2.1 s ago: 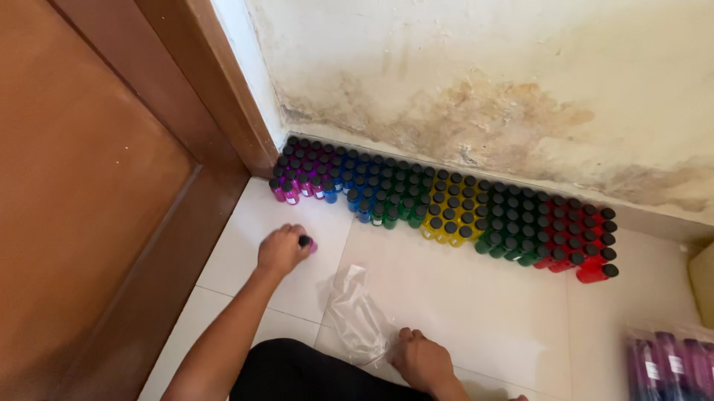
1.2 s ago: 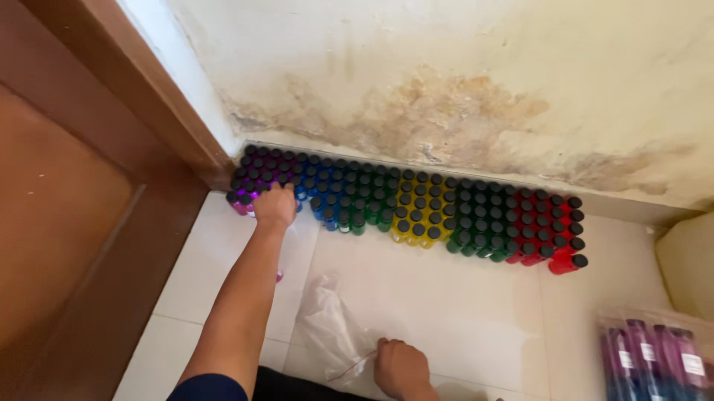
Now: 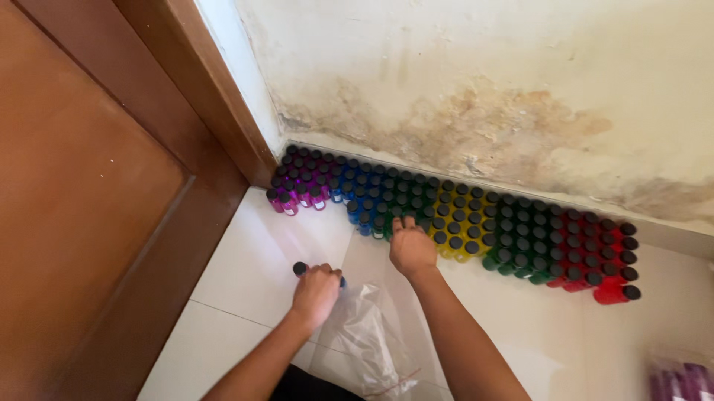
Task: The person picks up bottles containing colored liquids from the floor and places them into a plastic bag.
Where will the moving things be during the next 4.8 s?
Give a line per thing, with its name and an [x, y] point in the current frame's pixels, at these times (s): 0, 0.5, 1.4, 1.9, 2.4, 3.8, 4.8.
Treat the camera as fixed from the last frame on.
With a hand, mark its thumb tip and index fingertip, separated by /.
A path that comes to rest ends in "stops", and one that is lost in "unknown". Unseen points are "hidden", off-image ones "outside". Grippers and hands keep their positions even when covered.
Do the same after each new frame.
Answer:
green liquid bottle: [394, 225] [363, 266] [352, 274] [346, 279] stops
yellow liquid bottle: [440, 242] [440, 242] [440, 242] [439, 238] [416, 266] hidden [366, 286]
green liquid bottle: [494, 260] [494, 260] [494, 260] [494, 260] [498, 262] hidden [383, 293]
red liquid bottle: [615, 293] [615, 293] [615, 293] [615, 293] [615, 293] [615, 293] [524, 288]
left hand: [338, 284]/[339, 282] [340, 285]/[343, 267] [379, 278]/[387, 268] [452, 242]/[452, 234] [421, 275]/[419, 262] [405, 289]/[413, 271] [349, 295]/[356, 281]
right hand: [395, 242]/[397, 222] [361, 277]/[366, 256] [476, 286]/[479, 277] [507, 282]/[516, 260] [496, 281]/[506, 264] [654, 309]/[658, 298] [522, 299]/[527, 283]

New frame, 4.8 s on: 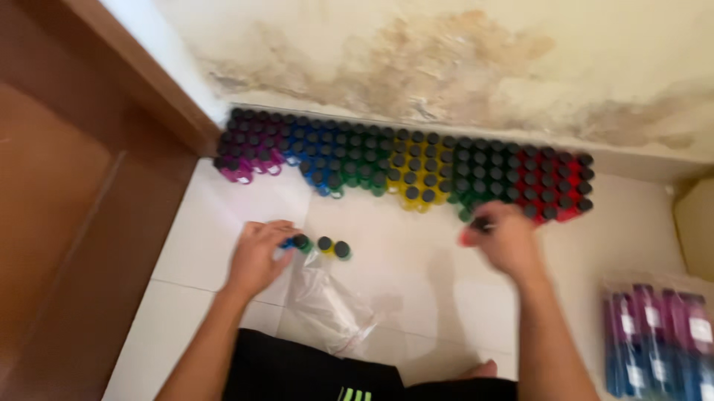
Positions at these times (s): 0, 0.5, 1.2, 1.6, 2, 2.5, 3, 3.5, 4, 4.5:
magenta liquid bottle: [259, 239] [259, 239] [259, 239] [275, 236] [283, 231] [279, 232] [278, 236] [274, 235] [282, 229] hidden
blue liquid bottle: [287, 243] [287, 243] [287, 243] [291, 248] [300, 243] [290, 248] [292, 249] [294, 241] [304, 234] [313, 234]
green liquid bottle: [302, 243] [302, 243] [302, 243] [302, 245] [309, 229] [301, 238] [301, 238] [300, 234] [328, 222] [338, 234]
red liquid bottle: [475, 231] [351, 256] stops
left hand: [296, 256]/[301, 242] [322, 256]/[327, 242] [272, 271]/[261, 226] [303, 264]/[299, 231] [314, 254]/[306, 226] [310, 259]/[303, 232] [301, 270]/[300, 236] [293, 257]/[292, 237] [308, 247]/[303, 228] [308, 244]/[314, 222]
right hand: [470, 241]/[476, 225] [350, 267]/[351, 251] [354, 275]/[356, 240] [343, 274]/[344, 246] [343, 271]/[345, 245] [340, 273]/[346, 242] [338, 269]/[344, 222] [298, 244]/[295, 231] [333, 227]/[333, 215] [334, 243]/[339, 227]

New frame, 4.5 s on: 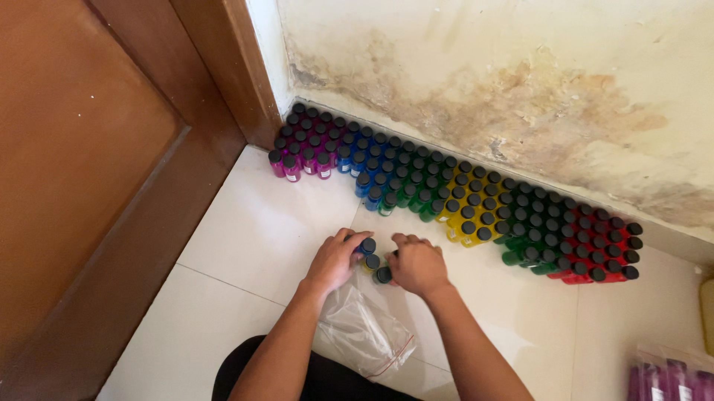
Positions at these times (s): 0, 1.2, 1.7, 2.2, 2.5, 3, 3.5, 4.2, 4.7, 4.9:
clear plastic zip bag: [366, 331] [369, 334] [409, 354] [404, 369] [391, 346] [369, 294] [336, 279] [306, 241] stops
left hand: [363, 259]/[373, 238] [373, 318]/[349, 310] [370, 336]/[368, 340] [361, 336]/[363, 324] [355, 315]/[351, 317] [310, 296]/[294, 272] [329, 302]/[318, 305] [290, 277]/[290, 275] [294, 272]/[294, 270] [299, 272]/[299, 270]
right hand: [390, 262]/[393, 246] [400, 339]/[437, 334] [485, 364]/[502, 350] [474, 388]/[471, 385] [471, 383]/[462, 387] [430, 323]/[424, 326] [349, 281]/[349, 275] [400, 253]/[380, 241] [389, 256]/[382, 254] [400, 237]/[396, 235]

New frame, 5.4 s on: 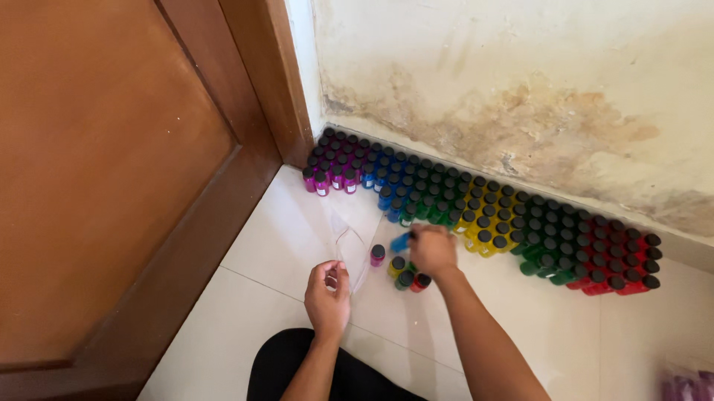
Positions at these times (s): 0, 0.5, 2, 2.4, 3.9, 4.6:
blue liquid bottle: [402, 242] [483, 294] [447, 305] [435, 314] [501, 304] [484, 323]
clear plastic zip bag: [348, 247] [401, 290] [430, 319] [421, 327] [509, 341] [483, 350]
left hand: [343, 274]/[341, 272] [395, 311]/[391, 310] [505, 393]/[499, 383] [505, 395]/[498, 385] outside [410, 341]/[412, 345]
right hand: [415, 248]/[409, 243] [515, 309]/[507, 306] [464, 332]/[461, 316] [458, 341]/[458, 321] [562, 348]/[504, 289] [509, 360]/[477, 321]

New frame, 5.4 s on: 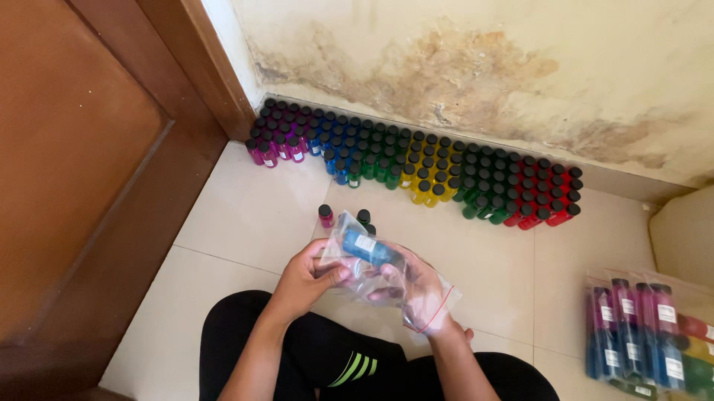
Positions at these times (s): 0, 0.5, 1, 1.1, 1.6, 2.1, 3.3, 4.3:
blue liquid bottle: [367, 247] [361, 246] [359, 245] [357, 247] [363, 242] [362, 241] [361, 246] [305, 223]
clear plastic zip bag: [385, 273] [382, 275] [383, 272] [382, 274] [385, 271] [386, 271] [384, 272] [360, 227]
left hand: [350, 278]/[349, 251] [332, 260]/[337, 273] [332, 259]/[333, 258] [334, 252]/[338, 234] [353, 259]/[343, 232] [357, 267]/[347, 236] [352, 255]/[343, 244] [293, 236]/[294, 228]
right hand: [382, 275]/[375, 251] [380, 275]/[379, 259] [384, 275]/[383, 255] [382, 273]/[382, 257] [387, 262]/[391, 247] [389, 261]/[392, 248] [398, 262]/[393, 248] [451, 241]/[450, 242]

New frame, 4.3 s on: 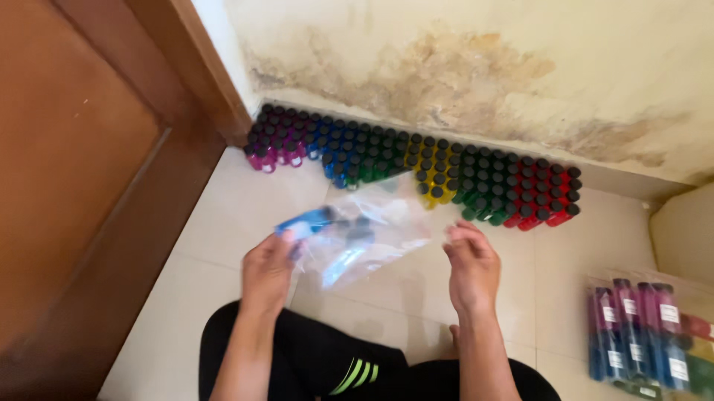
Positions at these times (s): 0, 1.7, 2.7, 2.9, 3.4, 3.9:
blue liquid bottle: [305, 225] [207, 245] [290, 231] [293, 230] [296, 228] [311, 235]
green liquid bottle: hidden [366, 225] [428, 224] [420, 233] [413, 245] [389, 248]
clear plastic zip bag: [359, 228] [235, 257] [339, 254] [341, 252] [342, 250] [347, 257]
left hand: [293, 238]/[293, 230] [195, 246]/[223, 243] [276, 240]/[292, 239] [279, 239]/[294, 244] [284, 239]/[296, 235] [299, 246]/[308, 238]
right hand: [451, 241]/[451, 241] [378, 236]/[385, 229] [453, 218]/[447, 251] [444, 226]/[444, 255] [433, 241]/[431, 258] [404, 260]/[406, 246]

